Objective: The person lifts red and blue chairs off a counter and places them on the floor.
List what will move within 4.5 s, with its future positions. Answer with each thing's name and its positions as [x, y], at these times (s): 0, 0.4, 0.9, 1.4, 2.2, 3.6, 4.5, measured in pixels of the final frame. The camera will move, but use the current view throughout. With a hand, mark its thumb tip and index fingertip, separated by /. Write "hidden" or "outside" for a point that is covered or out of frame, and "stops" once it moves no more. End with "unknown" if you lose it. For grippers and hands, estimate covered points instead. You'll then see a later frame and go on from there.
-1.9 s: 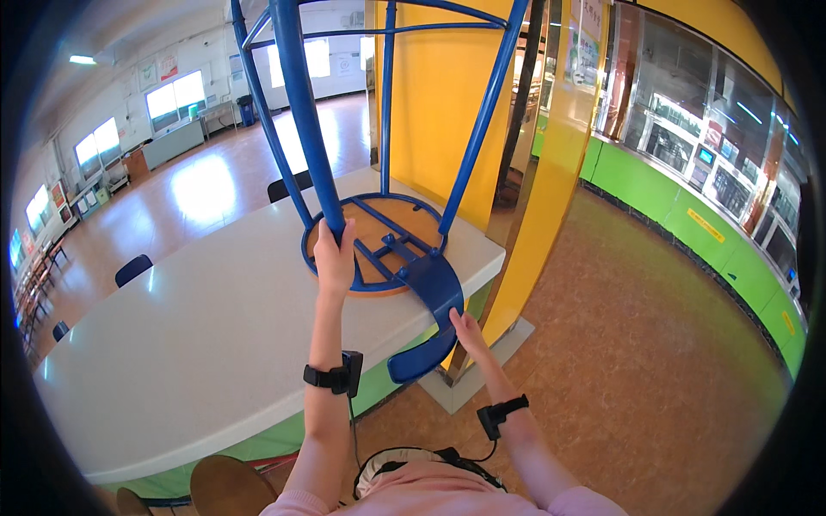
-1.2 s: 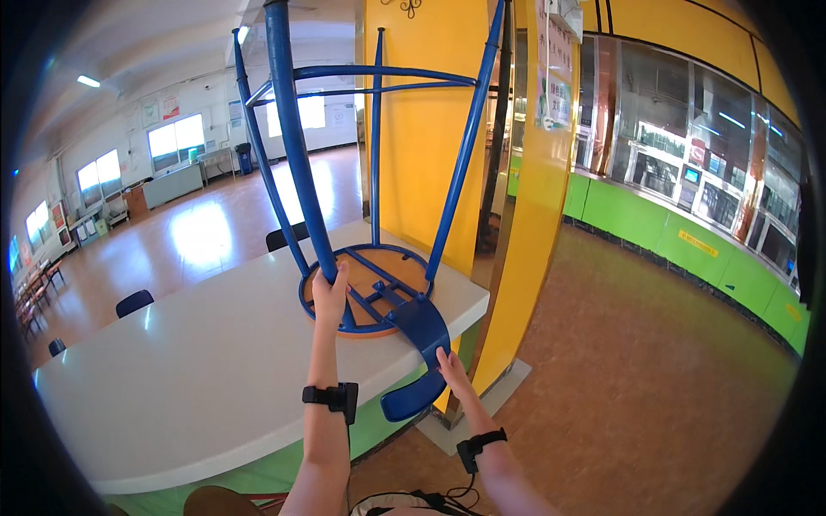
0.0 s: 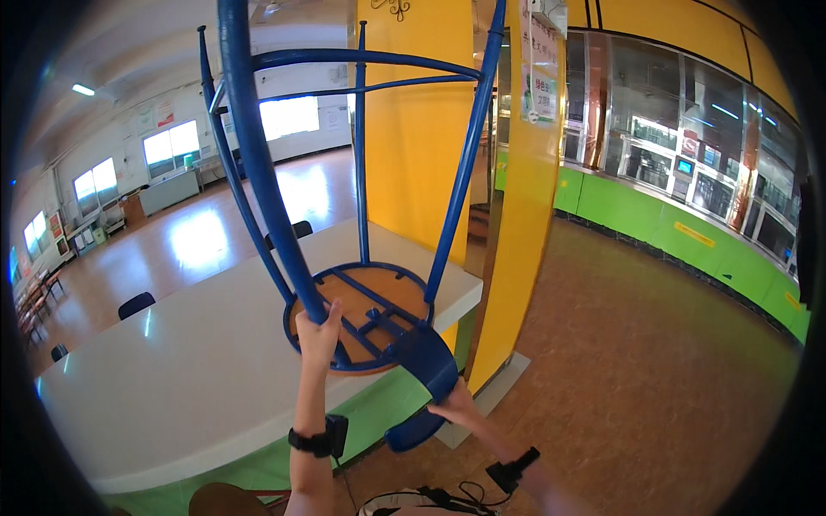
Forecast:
blue bar stool with wooden seat: [364, 313] [366, 309] [377, 296] [385, 281] [418, 268] [469, 262] [406, 223]
left hand: [339, 301]/[337, 317] [341, 293]/[336, 311] [335, 292]/[323, 317] [251, 207]/[263, 239] [251, 131]/[256, 174] [314, 119]/[302, 146] [354, 139]/[348, 144]
right hand: [428, 405]/[450, 374] [433, 410]/[456, 383] [439, 425]/[463, 395] [434, 434]/[460, 403] [456, 433]/[485, 396] [492, 405]/[509, 377] [510, 408]/[519, 382]

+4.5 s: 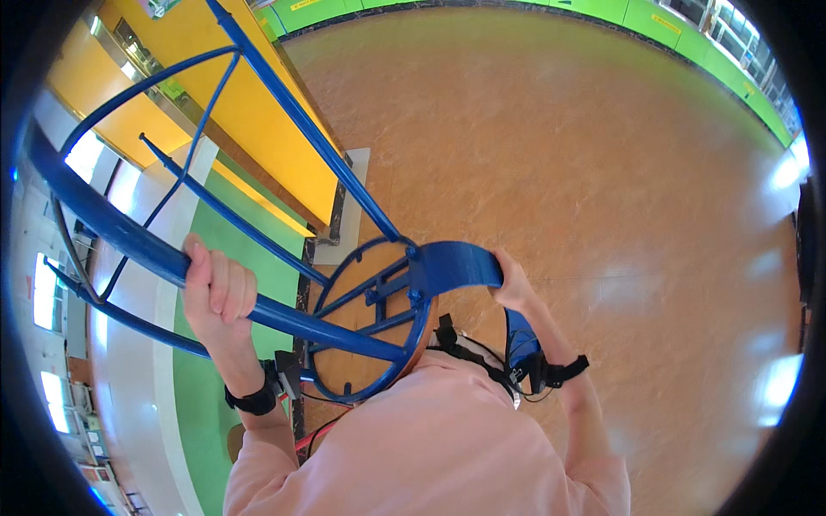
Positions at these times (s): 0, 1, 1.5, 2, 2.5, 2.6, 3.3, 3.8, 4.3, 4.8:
blue bar stool with wooden seat: [369, 315] [341, 308] [350, 308] [355, 319] [359, 290] [366, 285] [338, 274] [336, 276] [358, 266] [374, 269]
left hand: [196, 246]/[202, 265] [193, 294]/[192, 304] [179, 307]/[182, 317] [190, 321]/[195, 339] [199, 310]/[199, 326] [198, 306]/[198, 324] [207, 303]/[210, 321] [216, 304]/[220, 319] [243, 323]/[245, 333] [259, 341]/[259, 348]
right hand: [492, 280]/[486, 257] [506, 283]/[504, 252] [512, 276]/[507, 242] [509, 287]/[500, 250] [504, 300]/[498, 260] [496, 303]/[494, 259] [452, 336]/[483, 270] [464, 316]/[466, 259] [441, 313]/[442, 265] [409, 339]/[428, 296]

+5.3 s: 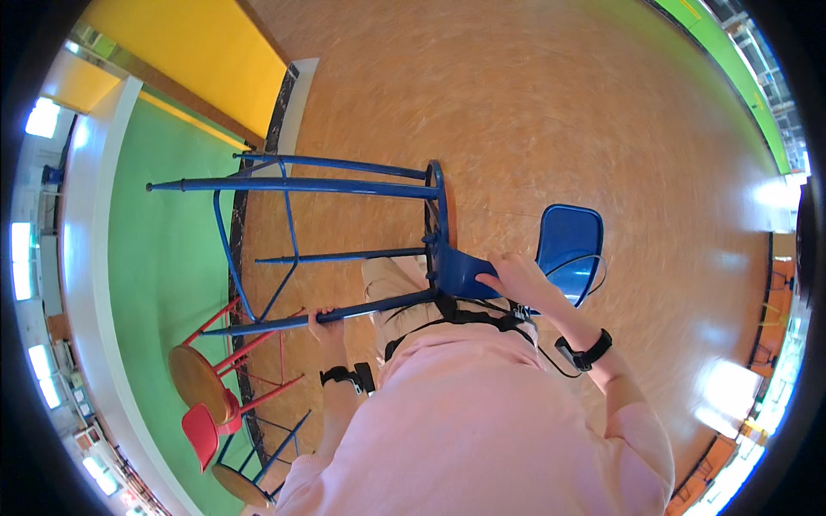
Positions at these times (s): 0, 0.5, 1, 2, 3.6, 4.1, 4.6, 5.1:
blue bar stool with wooden seat: [440, 232] [448, 239] [455, 232] [458, 217] [453, 202] [425, 192] [360, 207] [290, 206]
left hand: [315, 310]/[317, 313] [331, 308]/[334, 311] [335, 291]/[337, 296] [439, 193]/[434, 184] [414, 186]/[411, 183] [371, 209]/[366, 204] [336, 258]/[325, 252] [293, 255]/[287, 254]
right hand: [481, 278]/[497, 268] [478, 269]/[494, 259] [483, 269]/[495, 259] [530, 259]/[535, 247] [568, 290]/[572, 280] [563, 281]/[568, 279] [536, 257]/[531, 245] [458, 200]/[450, 191]

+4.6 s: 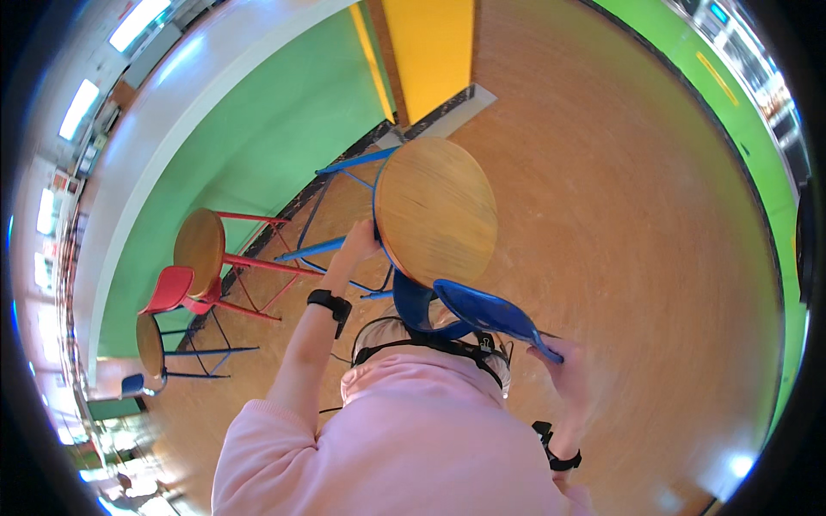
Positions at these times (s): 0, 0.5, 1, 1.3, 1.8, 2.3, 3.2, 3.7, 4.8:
blue bar stool with wooden seat: [435, 214] [383, 174] [384, 152] [393, 135] [401, 122] [366, 111] [319, 117] [293, 90] [296, 94]
left hand: [385, 241]/[380, 230] [354, 215]/[350, 211] [356, 197]/[352, 195] [363, 188]/[359, 186] [367, 175]/[364, 174] [346, 166]/[343, 166] [318, 175]/[305, 166] [285, 137]/[288, 136] [256, 146]/[261, 152]
right hand: [540, 353]/[543, 340] [513, 259]/[512, 248] [499, 196]/[503, 191] [515, 177]/[517, 171] [513, 138]/[517, 135] [476, 120]/[476, 114] [404, 97]/[400, 92] [361, 105]/[355, 98] [368, 108]/[353, 102]

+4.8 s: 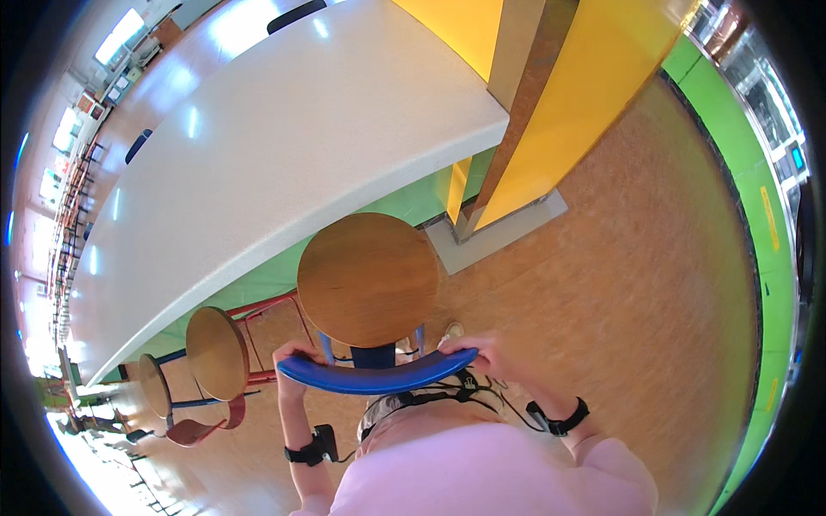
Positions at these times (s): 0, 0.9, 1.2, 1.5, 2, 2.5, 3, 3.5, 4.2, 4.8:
blue bar stool with wooden seat: [368, 281] [320, 308] [326, 306] [333, 306] [333, 305] [340, 292] [357, 279] [361, 277] [370, 278] [368, 288]
left hand: [308, 350]/[313, 353] [289, 380]/[300, 373] [296, 381]/[309, 373] [306, 382]/[317, 372] [308, 379]/[318, 370] [307, 367]/[315, 369] [316, 371]/[323, 371] [312, 369]/[319, 368] [309, 374]/[316, 371] [320, 380]/[322, 377]
right hand: [462, 356]/[447, 349] [405, 351]/[411, 344] [425, 346]/[420, 340] [431, 346]/[428, 340] [430, 346]/[426, 339] [424, 352]/[420, 342] [428, 354]/[421, 343] [429, 354]/[423, 338] [426, 359]/[404, 346] [429, 366]/[429, 363]

